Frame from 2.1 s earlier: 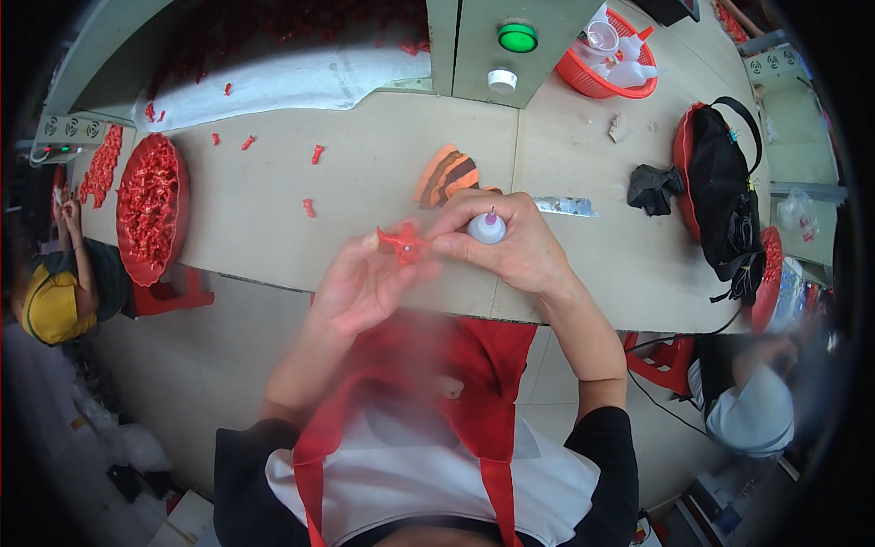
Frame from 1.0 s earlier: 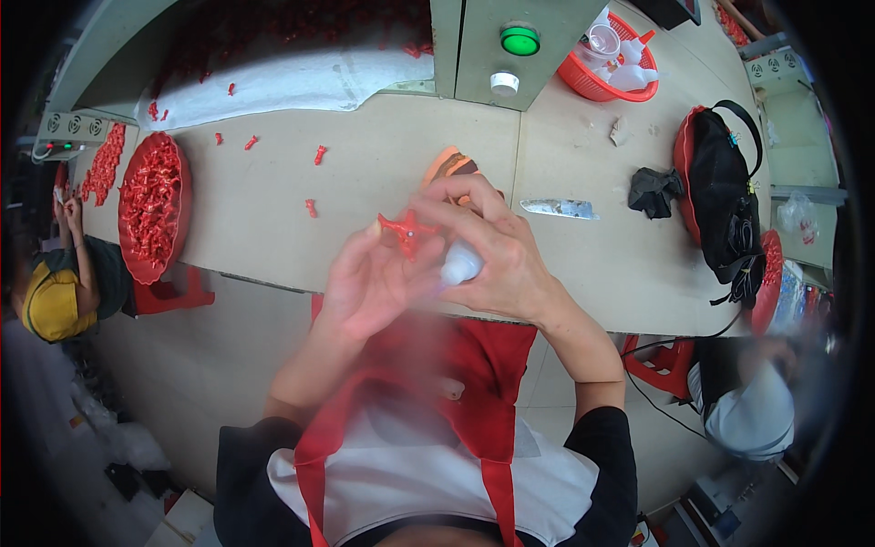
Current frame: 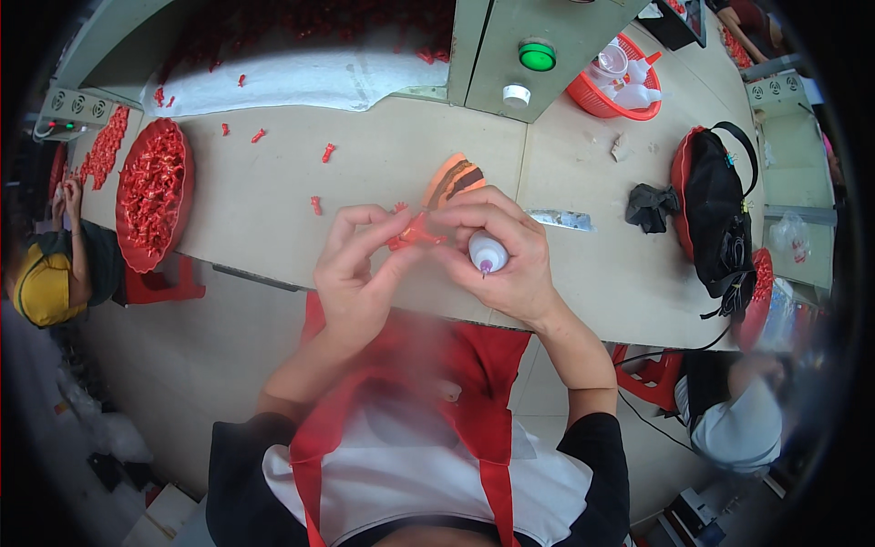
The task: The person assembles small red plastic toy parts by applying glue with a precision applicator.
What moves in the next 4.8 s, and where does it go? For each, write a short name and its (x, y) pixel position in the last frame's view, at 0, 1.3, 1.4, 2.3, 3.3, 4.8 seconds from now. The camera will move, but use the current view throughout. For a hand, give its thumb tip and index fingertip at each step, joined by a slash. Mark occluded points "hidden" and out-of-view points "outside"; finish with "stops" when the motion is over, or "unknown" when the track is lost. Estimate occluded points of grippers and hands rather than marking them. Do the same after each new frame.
white glue bottle with purple needle tip: (487, 252) (494, 236) (494, 235) (491, 233) (492, 280) (487, 199)
red plastic toy figure: (413, 234) (422, 237) (421, 237) (409, 244) (383, 233) (370, 244)
left hand: (411, 253)/(407, 215) (409, 241)/(425, 242) (409, 239)/(424, 241) (399, 246)/(423, 220) (355, 234)/(395, 215) (363, 260)/(374, 220)
right hand: (444, 252)/(440, 219) (445, 238)/(446, 232) (443, 238)/(445, 232) (442, 241)/(446, 230) (480, 282)/(479, 250) (474, 198)/(477, 177)

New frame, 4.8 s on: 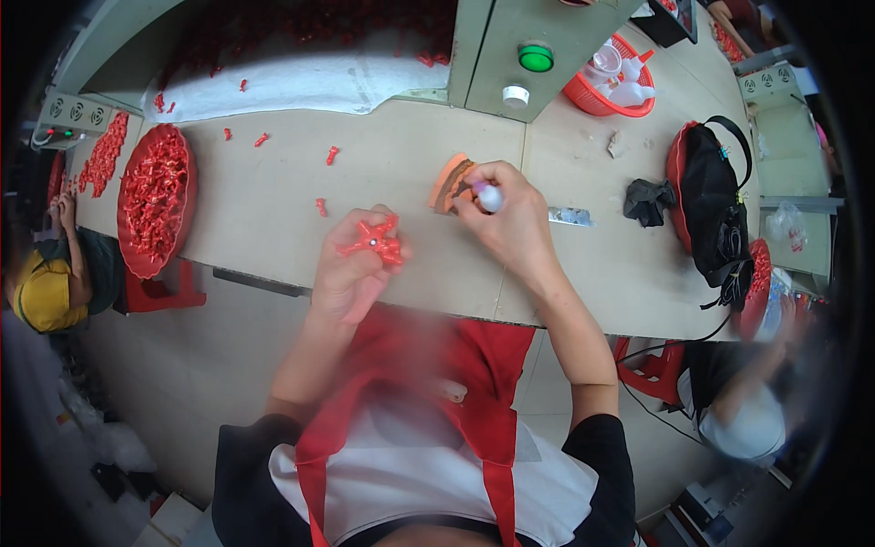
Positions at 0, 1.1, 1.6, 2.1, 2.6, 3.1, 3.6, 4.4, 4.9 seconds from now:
white glue bottle with purple needle tip: (488, 197) (451, 300) (487, 272) (487, 277) (492, 278) (511, 269) (490, 260) (466, 306) (494, 290)
red plastic toy figure: (376, 242) (377, 271) (404, 259) (405, 266) (409, 266) (435, 262) (412, 270) (439, 275) (456, 279)
orange and brown striped cloth: (454, 185) (417, 258) (513, 187) (513, 187) (513, 187) (513, 187) (513, 187) (405, 284) (460, 302)
left hand: (370, 258)/(380, 219) (388, 288)/(381, 255) (394, 263)/(393, 254) (400, 271)/(395, 265) (403, 272)/(400, 264) (432, 279)/(444, 261) (401, 286)/(418, 259) (401, 274)/(412, 247) (433, 292)/(437, 271)
right hand: (476, 196)/(478, 176) (439, 269)/(423, 256) (435, 267)/(432, 255) (436, 268)/(429, 263) (440, 267)/(432, 262) (459, 270)/(463, 261) (436, 264)/(444, 258) (436, 279)/(426, 263) (457, 276)/(453, 268)

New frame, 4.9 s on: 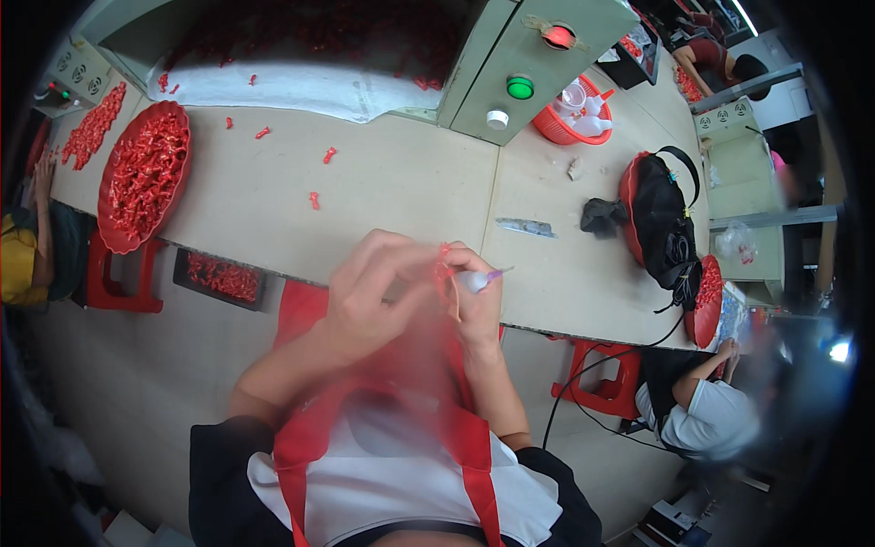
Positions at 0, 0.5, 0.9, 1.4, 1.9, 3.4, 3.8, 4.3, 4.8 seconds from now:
white glue bottle with purple needle tip: (473, 280) (503, 269) (586, 243) (563, 245) (564, 239) (446, 220) (495, 231) (472, 341) (463, 333)
orange and brown striped cloth: (440, 294) (464, 294) (512, 180) stops
red plastic toy figure body: hidden hidden hidden hidden hidden hidden (383, 198) (400, 252) (392, 254)
left hand: (420, 278)/(431, 252) (422, 271)/(432, 246) (142, 201)/(130, 193) (152, 153)/(136, 135) (148, 131)/(143, 124) (281, 30)/(287, 13) (365, 183)/(385, 162) (387, 258)/(396, 234) (382, 261)/(388, 238)
right hand: (441, 268)/(437, 260) (474, 267)/(469, 262) (566, 221)/(568, 207) (543, 228)/(543, 217) (539, 220)/(540, 206) (443, 229)/(455, 201) (478, 243)/(503, 217) (449, 331)/(467, 304) (447, 325)/(456, 298)

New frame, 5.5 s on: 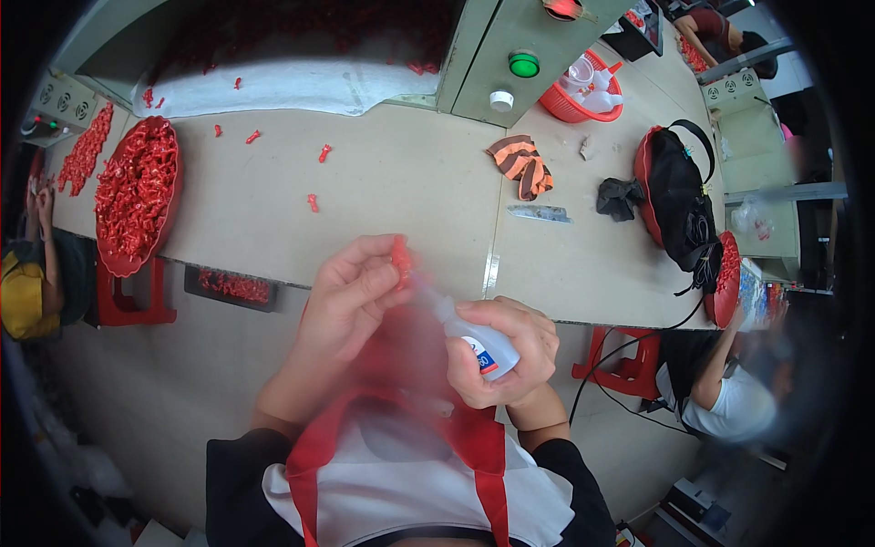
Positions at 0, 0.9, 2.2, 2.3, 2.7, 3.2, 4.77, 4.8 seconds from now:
white glue bottle with purple needle tip: (483, 345) (399, 99) (449, 306) (448, 312) (443, 324) (477, 311) (467, 254) (468, 254)
red plastic toy figure body: (402, 261) (315, 226) (396, 251) (396, 252) (395, 255) (396, 268) (387, 267) (387, 266)
left hand: (386, 265)/(397, 240) (302, 232)/(311, 208) (386, 267)/(393, 238) (386, 268)/(394, 239) (384, 271)/(390, 243) (385, 285)/(390, 259) (361, 257)/(403, 256) (361, 257)/(404, 256)
right hand: (451, 337)/(463, 311) (389, 111)/(394, 101) (433, 275)/(426, 262) (435, 278)/(428, 264) (429, 283)/(421, 268) (432, 283)/(425, 278) (417, 270)/(414, 259) (417, 267)/(414, 256)

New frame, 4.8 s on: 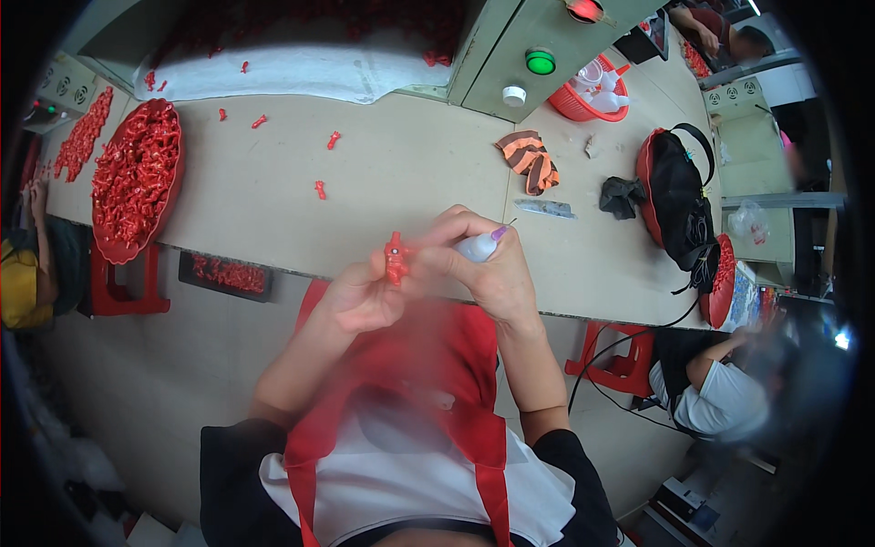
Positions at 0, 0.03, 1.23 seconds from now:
white glue bottle with purple needle tip: (479, 246) (479, 246) (538, 175)
left hand: (370, 246)/(411, 247) (370, 247)/(412, 247) (367, 246)/(399, 226)
right hand: (427, 260)/(425, 250) (428, 258)/(425, 247) (532, 175)/(538, 169)

